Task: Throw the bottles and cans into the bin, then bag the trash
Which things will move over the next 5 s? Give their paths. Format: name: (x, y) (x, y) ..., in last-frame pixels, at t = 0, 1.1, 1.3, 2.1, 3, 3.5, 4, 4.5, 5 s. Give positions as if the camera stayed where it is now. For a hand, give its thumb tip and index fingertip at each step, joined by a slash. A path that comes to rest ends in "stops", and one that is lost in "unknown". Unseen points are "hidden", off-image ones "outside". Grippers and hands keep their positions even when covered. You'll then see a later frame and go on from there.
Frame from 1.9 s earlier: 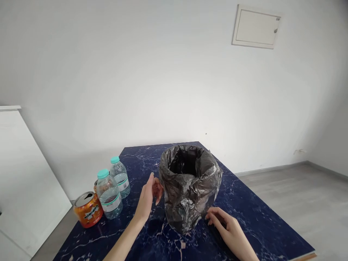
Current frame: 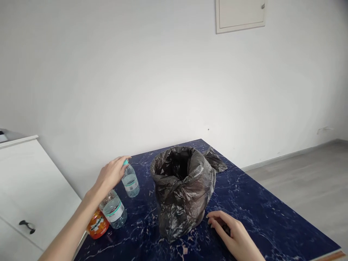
clear water bottle with teal cap: (130, 180) (177, 159) (175, 163) (180, 169) (180, 169) (180, 169) (180, 169) (180, 169) hidden
clear water bottle with teal cap: (113, 208) (113, 208) (113, 208) (113, 208) (117, 207) (109, 160) (161, 156) (168, 166) (183, 168)
left hand: (127, 163)/(131, 157) (174, 138)/(175, 125) (174, 144)/(176, 133) (148, 146)/(154, 147) (128, 174)/(128, 173) (88, 137)/(87, 135) (164, 118)/(166, 117) (185, 137)/(185, 138) (174, 144)/(171, 149)

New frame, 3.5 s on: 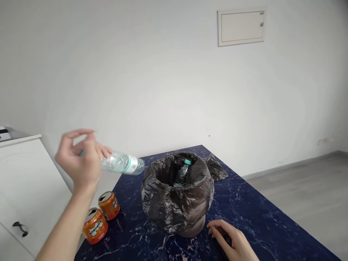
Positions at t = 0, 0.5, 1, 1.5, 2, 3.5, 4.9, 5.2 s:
clear water bottle with teal cap: (117, 162) (168, 160) (173, 170) (187, 173) (187, 173) (183, 168) (190, 178) (190, 178)
left hand: (99, 139)/(98, 137) (171, 124)/(172, 124) (190, 142)/(189, 143) (178, 149)/(174, 153) (163, 164)/(166, 161) (146, 175)/(149, 179) (145, 174)/(147, 176) (122, 177)/(123, 175)
right hand: (212, 228)/(207, 228) (211, 228)/(207, 229) (211, 227)/(207, 228) (211, 227)/(207, 228) (211, 228)/(207, 229) (196, 152)/(198, 150) (194, 154)/(196, 159) (215, 161)/(214, 164)

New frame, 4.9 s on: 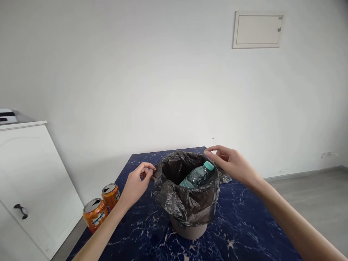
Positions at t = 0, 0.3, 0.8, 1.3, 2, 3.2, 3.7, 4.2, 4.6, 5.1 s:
orange soda can: (111, 196) (113, 198) (115, 199) (130, 177) (188, 160) (183, 171) (183, 171) (183, 171) (183, 171) hidden
orange soda can: (96, 215) (96, 215) (96, 215) (96, 215) (96, 215) (96, 215) (96, 215) (103, 210) hidden (192, 163)
left hand: (154, 168)/(154, 170) (131, 169)/(130, 168) (120, 194)/(116, 185) (129, 177)/(124, 165) (192, 162)/(194, 130) (164, 153)/(165, 146) (106, 197)/(89, 192) (107, 201)/(89, 195) (147, 167)/(113, 145) (195, 171)/(185, 135)
right hand: (207, 153)/(207, 158) (225, 162)/(222, 166) (217, 183)/(217, 190) (214, 185)/(214, 194) (212, 185)/(213, 194) stops

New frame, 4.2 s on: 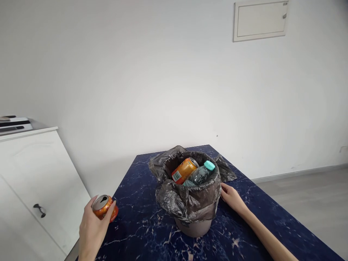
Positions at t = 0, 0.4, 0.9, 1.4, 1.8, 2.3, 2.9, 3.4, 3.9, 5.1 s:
black plastic trash bag: (186, 191) (186, 191) (186, 191) (186, 191) (186, 191) (186, 191) (187, 191) (189, 188) (197, 179) (192, 165)
clear water bottle with teal cap: (199, 175) (199, 175) (199, 175) (199, 175) (199, 175) (199, 175) (199, 175) (199, 175) (199, 175) (202, 160)
orange soda can: (105, 208) (132, 161) (188, 162) (186, 170) (182, 170) (182, 170) (182, 170) (182, 170) (182, 170) (181, 163)
left hand: (113, 200)/(97, 195) (144, 167)/(111, 148) (194, 170)/(182, 134) (185, 162)/(177, 145) (157, 153)/(152, 151) (162, 160)/(155, 155) (152, 152)/(148, 149) (147, 159)/(147, 157) (140, 164)/(142, 163) (158, 156)/(159, 151)
right hand: (215, 185)/(219, 195) (215, 186)/(217, 193) (215, 185)/(218, 193) (215, 185)/(217, 193) (213, 187)/(217, 195) (217, 162)/(212, 160) (213, 166)/(213, 174) (218, 159)/(216, 157) (249, 147)/(251, 142) (224, 142)/(225, 152)

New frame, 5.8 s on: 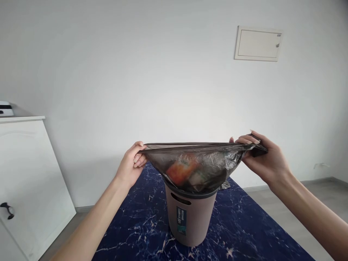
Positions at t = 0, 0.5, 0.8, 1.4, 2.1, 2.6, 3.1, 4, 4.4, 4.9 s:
black plastic trash bag: (196, 165) (195, 167) (192, 164) (188, 161) (195, 181) (202, 183) (200, 172) (206, 176) (203, 179) (204, 180)
left hand: (149, 146)/(141, 148) (156, 153)/(159, 155) (172, 140)/(176, 141) (159, 136)/(161, 136) (140, 162)/(141, 161) (150, 161)/(152, 156) (223, 187)/(229, 191) (191, 161)/(189, 154) (171, 171)/(177, 172) (189, 181)/(181, 188)
right hand: (249, 131)/(261, 140) (238, 127)/(251, 143) (193, 158)/(197, 128) (203, 109)/(200, 126) (271, 142)/(273, 171) (264, 171)/(265, 202) (237, 162)/(223, 174) (213, 168)/(207, 176) (218, 167)/(208, 173) (215, 158)/(208, 166)

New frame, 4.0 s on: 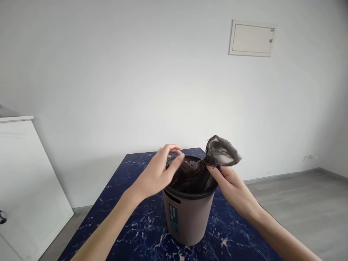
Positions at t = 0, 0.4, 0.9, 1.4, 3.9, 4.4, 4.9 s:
black plastic trash bag: (199, 173) (196, 176) (198, 176) (193, 170) (133, 215) (150, 221) (160, 224)
left hand: (184, 158)/(183, 151) (166, 169)/(171, 169) (182, 178)/(175, 185) (175, 169)/(160, 178) unknown
right hand: (206, 164)/(200, 172) (210, 163)/(201, 170) (208, 154)/(202, 163) (209, 134)/(206, 141) (199, 139)/(180, 140) unknown

